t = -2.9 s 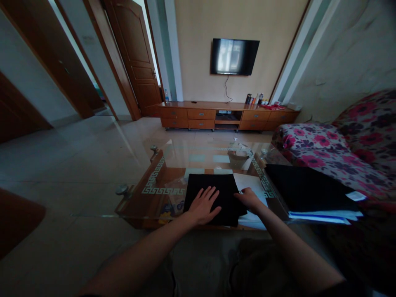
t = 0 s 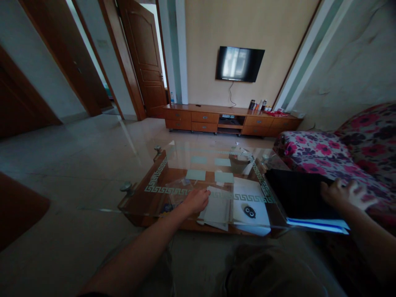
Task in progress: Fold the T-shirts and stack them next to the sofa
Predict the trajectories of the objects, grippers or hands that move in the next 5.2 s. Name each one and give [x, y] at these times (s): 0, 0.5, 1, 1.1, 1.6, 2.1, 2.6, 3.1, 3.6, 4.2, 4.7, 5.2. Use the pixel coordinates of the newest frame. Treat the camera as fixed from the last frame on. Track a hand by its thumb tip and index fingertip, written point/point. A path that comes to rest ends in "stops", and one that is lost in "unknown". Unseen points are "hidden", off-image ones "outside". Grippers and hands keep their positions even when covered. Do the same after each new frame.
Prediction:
black T-shirt: hidden [313, 195] [313, 195] [313, 195] [313, 195] [313, 195] [315, 191] [313, 188] [312, 188] [311, 188] [307, 190] [303, 192]
left hand: [207, 199]/[208, 198] [199, 196]/[197, 186] [198, 196]/[196, 185] [198, 196]/[196, 185] [198, 196]/[196, 185] [193, 188]/[194, 181] [194, 190]/[194, 191] [198, 192]/[198, 193] [198, 194]/[198, 195] [198, 194]/[198, 196] [198, 195]/[199, 197] [200, 191]/[201, 192]

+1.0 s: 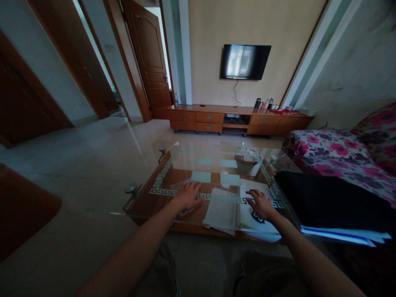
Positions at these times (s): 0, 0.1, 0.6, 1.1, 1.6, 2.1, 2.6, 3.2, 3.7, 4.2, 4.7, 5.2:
black T-shirt: [333, 201] [333, 201] [333, 201] [333, 201] [334, 197] [332, 193] [331, 193] [330, 194] [326, 196] [321, 199] [241, 186] [244, 240]
left hand: [203, 199]/[201, 187] [203, 200]/[201, 188] [203, 199]/[201, 188] [198, 191]/[199, 184] [199, 194]/[199, 194] [203, 196]/[203, 197] [203, 197]/[204, 198] [203, 198]/[203, 199] [204, 199]/[204, 201] [205, 195]/[207, 196] [231, 193]/[233, 186] [238, 206]/[235, 207]
right hand: [248, 198]/[246, 193] [247, 199]/[246, 193] [247, 200]/[246, 193] [269, 184]/[268, 179] [314, 200]/[313, 198] [316, 195]/[318, 196] unknown

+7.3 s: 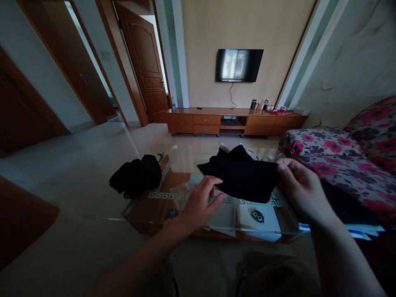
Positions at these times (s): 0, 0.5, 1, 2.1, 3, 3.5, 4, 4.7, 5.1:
black T-shirt with white label: [243, 175] [239, 236] [131, 143] [136, 173] [136, 173] [136, 173] [136, 173] hidden hidden
black T-shirt: [344, 205] [344, 205] [344, 205] [322, 197] [289, 163] [231, 227] hidden [128, 173] [126, 177]
gray T-shirt: hidden hidden hidden hidden [327, 201] [327, 201] [327, 201] [322, 201] [319, 197]
left hand: [224, 195]/[223, 184] [234, 214]/[234, 217] [124, 159]/[124, 156] [156, 183]/[148, 175] [209, 184]/[211, 177] [226, 192]/[226, 199] [190, 165]/[190, 167] [145, 180]/[141, 180] [148, 174]/[138, 170]
right hand: [281, 166]/[277, 168] [232, 188]/[230, 195] [267, 167]/[264, 167] [298, 195]/[300, 197] [307, 157]/[298, 162] [244, 178]/[241, 185] [249, 174]/[244, 179] [303, 199]/[305, 202] [302, 183]/[306, 186]

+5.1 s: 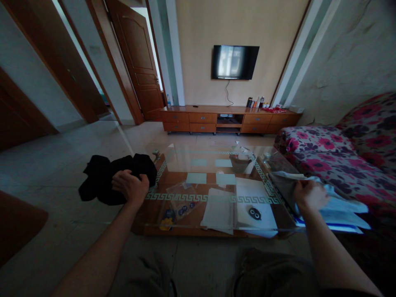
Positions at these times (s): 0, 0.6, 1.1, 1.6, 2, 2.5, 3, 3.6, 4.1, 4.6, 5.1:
gray T-shirt: [316, 195] [243, 198] [247, 238] [101, 127] [102, 169] [101, 171] [97, 173] stops
blue T-shirt: [337, 226] [337, 226] [337, 226] [337, 226] [313, 199] [311, 199] [275, 156] [255, 248] [156, 189] [109, 161] [109, 162]
white T-shirt with dark print: hidden [340, 232] [340, 232] [340, 232] [340, 232] [340, 232] [340, 232] [340, 232] [340, 232] [313, 202] [311, 202]
left hand: [142, 176]/[131, 172] [232, 207]/[229, 196] [234, 218]/[229, 224] [119, 152]/[116, 147] [139, 178]/[138, 181] [139, 176]/[135, 181] [195, 181]/[195, 176] [238, 221]/[236, 218] unknown
right hand: [299, 181]/[302, 184] [259, 171]/[260, 170] [232, 183]/[233, 184] [269, 163]/[269, 161] [290, 197]/[293, 198] [297, 196]/[298, 198] [303, 158]/[302, 154] [238, 182]/[236, 187] [247, 173]/[245, 173] [293, 199]/[296, 201] [296, 200]/[298, 202]

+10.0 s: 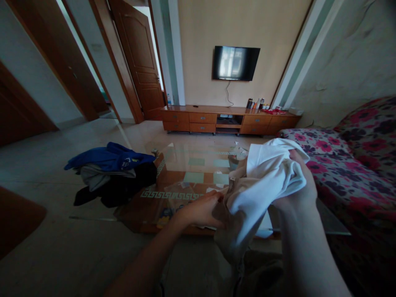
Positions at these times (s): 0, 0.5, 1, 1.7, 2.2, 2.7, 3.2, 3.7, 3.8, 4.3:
white T-shirt with dark print: [260, 190] [253, 190] [223, 207] [233, 230] [224, 252] [210, 240] [214, 243] [217, 247] [218, 242] [224, 199]
left hand: [226, 232]/[228, 205] [195, 171]/[197, 167] [170, 159]/[177, 159] [168, 227]/[176, 207] [134, 179]/[140, 178] [107, 160]/[114, 163] [63, 150]/[79, 145] [23, 138]/[43, 134] [32, 136]/[50, 134] [152, 133]/[154, 134]

